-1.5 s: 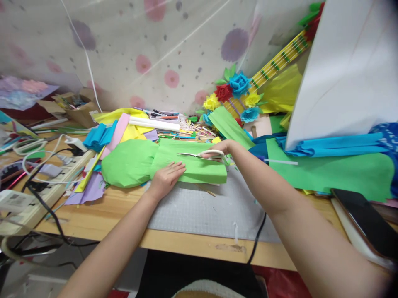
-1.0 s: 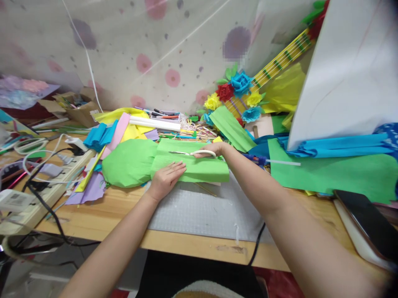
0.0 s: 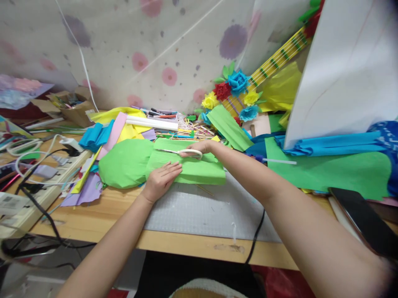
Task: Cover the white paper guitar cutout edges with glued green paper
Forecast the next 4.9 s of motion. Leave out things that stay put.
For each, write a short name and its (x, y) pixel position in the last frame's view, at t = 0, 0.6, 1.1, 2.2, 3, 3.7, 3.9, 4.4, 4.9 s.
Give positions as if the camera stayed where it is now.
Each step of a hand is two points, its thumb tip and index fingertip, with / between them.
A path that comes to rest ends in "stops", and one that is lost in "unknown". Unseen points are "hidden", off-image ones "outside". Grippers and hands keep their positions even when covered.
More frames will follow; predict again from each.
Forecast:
white-handled scissors: (180, 152) (179, 151) (190, 137) (198, 112) (200, 119) (193, 140) (197, 143) stops
green crepe paper piece: (190, 171) (191, 172) (190, 175) (189, 169) (190, 169) (191, 166) (191, 166) (188, 163) (191, 165)
narrow green crepe paper strip: (181, 144) (181, 144) (183, 145) (191, 117) (195, 119) (201, 122) stops
left hand: (175, 176)/(184, 172) (179, 176)/(188, 173) (181, 177)/(186, 170) (179, 173)/(184, 166) (179, 174)/(185, 166) (181, 170)/(186, 163) (184, 166)/(191, 160) (167, 162)/(169, 155) (172, 165)/(171, 153)
right hand: (178, 160)/(185, 161) (174, 156)/(187, 157) (193, 146)/(195, 138) (205, 121)/(204, 115) (204, 124)/(207, 119) (198, 144)/(196, 139) (188, 163)/(183, 155) (191, 170)/(187, 157) (194, 173)/(189, 159)

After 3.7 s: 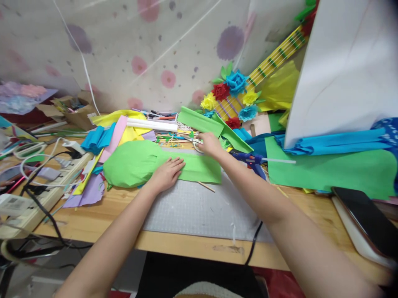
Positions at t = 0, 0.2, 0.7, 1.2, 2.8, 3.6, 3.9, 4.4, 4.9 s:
green crepe paper piece: (190, 167) (190, 166) (188, 164) (190, 166) (193, 166) (193, 167) (193, 167) (213, 182) (211, 181)
blue hot glue gun: (251, 161) (251, 161) (251, 161) (251, 161) (252, 162) (241, 145) (219, 148) (209, 146) (184, 145)
left hand: (181, 171)/(186, 164) (184, 167)/(190, 161) (167, 163)/(169, 156) (171, 166)/(171, 154) (172, 170)/(171, 157) (167, 161)/(166, 151) (166, 160)/(164, 155) (185, 174)/(190, 170) (152, 156)/(154, 151)
right hand: (197, 145)/(195, 140) (187, 164)/(182, 156) (191, 171)/(187, 158) (194, 174)/(189, 160) (251, 174)/(259, 172) (234, 147)/(234, 156) (215, 151)/(217, 159) (204, 150)/(207, 156) (178, 151)/(185, 151)

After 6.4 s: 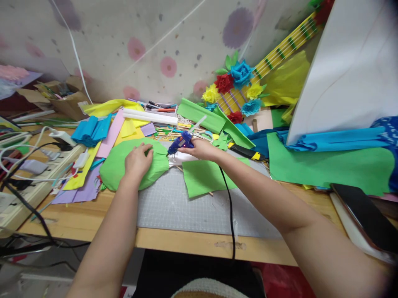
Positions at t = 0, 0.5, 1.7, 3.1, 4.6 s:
blue hot glue gun: (182, 142) (183, 148) (194, 139) (198, 140) (240, 142)
right hand: (178, 150)/(183, 146) (179, 156)/(187, 155) (190, 147)/(195, 147) (194, 148)/(200, 146) (235, 147)/(239, 146)

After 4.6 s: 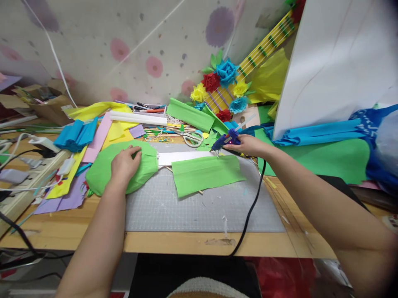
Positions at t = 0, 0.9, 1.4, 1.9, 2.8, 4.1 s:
blue hot glue gun: (228, 140) (225, 139) (182, 143) (170, 147) (193, 146) (212, 144)
right hand: (223, 146)/(227, 145) (220, 145)/(225, 145) (179, 151)/(184, 152) (166, 156)/(173, 154) (190, 153)/(196, 152) (209, 151)/(215, 151)

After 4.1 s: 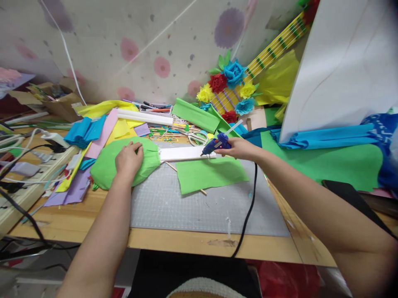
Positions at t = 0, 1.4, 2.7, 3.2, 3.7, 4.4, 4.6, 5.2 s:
green crepe paper piece: (210, 175) (210, 175) (210, 175) (210, 175) (210, 175) (207, 181) (195, 169) (188, 157)
blue hot glue gun: (218, 144) (243, 143) (234, 141) (245, 154) (248, 155) stops
right hand: (214, 151)/(220, 152) (238, 150)/(242, 150) (228, 146)/(232, 149) (239, 158)/(241, 157) (227, 170)/(228, 170) (209, 169)/(208, 168) (202, 157)/(200, 157) (190, 147)/(190, 145)

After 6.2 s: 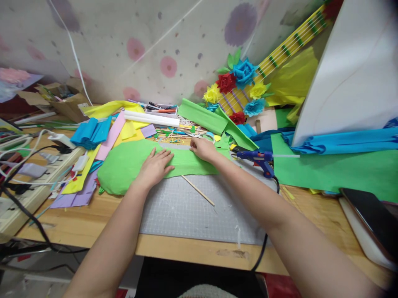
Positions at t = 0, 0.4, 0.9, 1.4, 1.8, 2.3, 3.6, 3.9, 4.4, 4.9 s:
left hand: (173, 166)/(175, 155) (157, 152)/(160, 140) (152, 153)/(154, 146) (152, 153)/(154, 147) (152, 153)/(154, 147) (152, 153)/(155, 148) (181, 159)/(183, 152) (185, 165)/(186, 154) (189, 165)/(189, 153) (195, 168)/(193, 156)
right hand: (192, 148)/(191, 146) (172, 162)/(170, 150) (161, 165)/(162, 150) (164, 172)/(164, 150) (165, 161)/(167, 144) (165, 174)/(163, 151) (191, 161)/(188, 150) (192, 170)/(189, 153) (188, 171)/(188, 152) (205, 170)/(207, 152)

